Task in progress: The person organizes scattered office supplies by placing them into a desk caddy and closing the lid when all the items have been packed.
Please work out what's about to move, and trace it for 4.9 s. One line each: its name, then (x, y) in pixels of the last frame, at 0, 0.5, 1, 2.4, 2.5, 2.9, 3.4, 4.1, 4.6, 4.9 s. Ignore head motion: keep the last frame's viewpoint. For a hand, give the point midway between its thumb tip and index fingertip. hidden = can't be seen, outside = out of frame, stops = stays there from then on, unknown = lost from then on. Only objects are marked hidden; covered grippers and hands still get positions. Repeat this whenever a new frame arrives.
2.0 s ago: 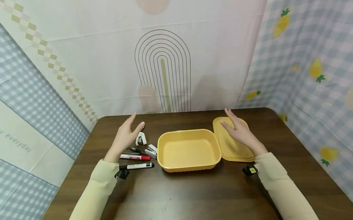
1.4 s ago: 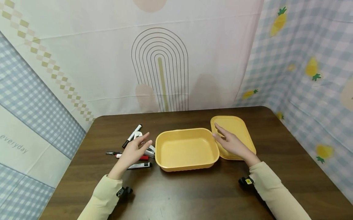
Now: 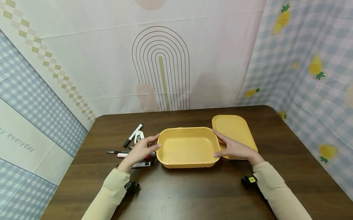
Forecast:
white marker with black cap: (133, 135) (133, 135) (133, 135) (133, 135) (133, 135) (134, 135) (134, 134) (134, 134) (132, 131) (128, 123)
left hand: (162, 140) (162, 140) (152, 133) (134, 131) (134, 132) (135, 134) (135, 136) (135, 136) (133, 132) (129, 124)

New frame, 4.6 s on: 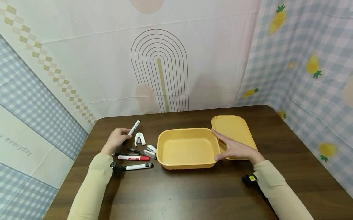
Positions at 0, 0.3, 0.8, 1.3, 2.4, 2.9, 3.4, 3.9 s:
white marker with black cap: (131, 132) (127, 125) (128, 119) (137, 115) (168, 106) (182, 107) (187, 122) (190, 130)
left hand: (133, 133) (129, 126) (130, 120) (139, 116) (168, 108) (181, 110) (187, 123) (190, 131)

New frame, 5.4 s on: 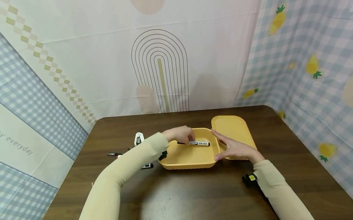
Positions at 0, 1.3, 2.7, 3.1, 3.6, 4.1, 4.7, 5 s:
left hand: (193, 143) (195, 144) (184, 125) (172, 120) (159, 117) (149, 123) (143, 128) (141, 131)

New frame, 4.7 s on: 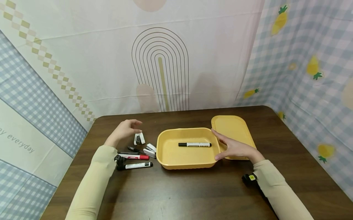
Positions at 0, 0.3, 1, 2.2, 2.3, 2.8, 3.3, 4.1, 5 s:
small white stapler: (140, 138) (140, 138) (140, 138) (140, 137) (140, 137) (141, 137) (139, 134) (135, 126) (146, 117)
left hand: (143, 127) (141, 130) (141, 135) (142, 137) (143, 137) (143, 136) (140, 132) (137, 124) (148, 116)

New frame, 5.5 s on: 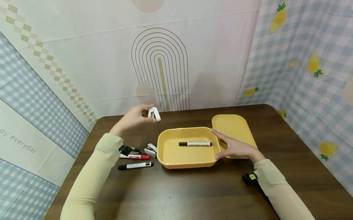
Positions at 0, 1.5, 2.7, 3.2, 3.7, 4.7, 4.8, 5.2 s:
small white stapler: (154, 114) (174, 120) (174, 137) (173, 146) (173, 148) stops
left hand: (157, 113) (177, 118) (177, 137) (176, 145) (176, 148) (174, 148) (174, 146) (176, 137)

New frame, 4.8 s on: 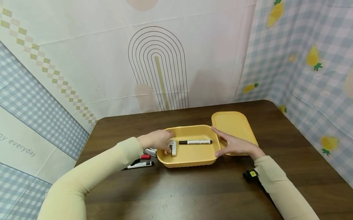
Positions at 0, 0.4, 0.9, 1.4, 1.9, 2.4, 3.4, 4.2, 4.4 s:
left hand: (174, 145) (176, 136) (168, 129) (155, 126) (146, 122) (142, 129) (150, 141) (156, 146) (157, 147)

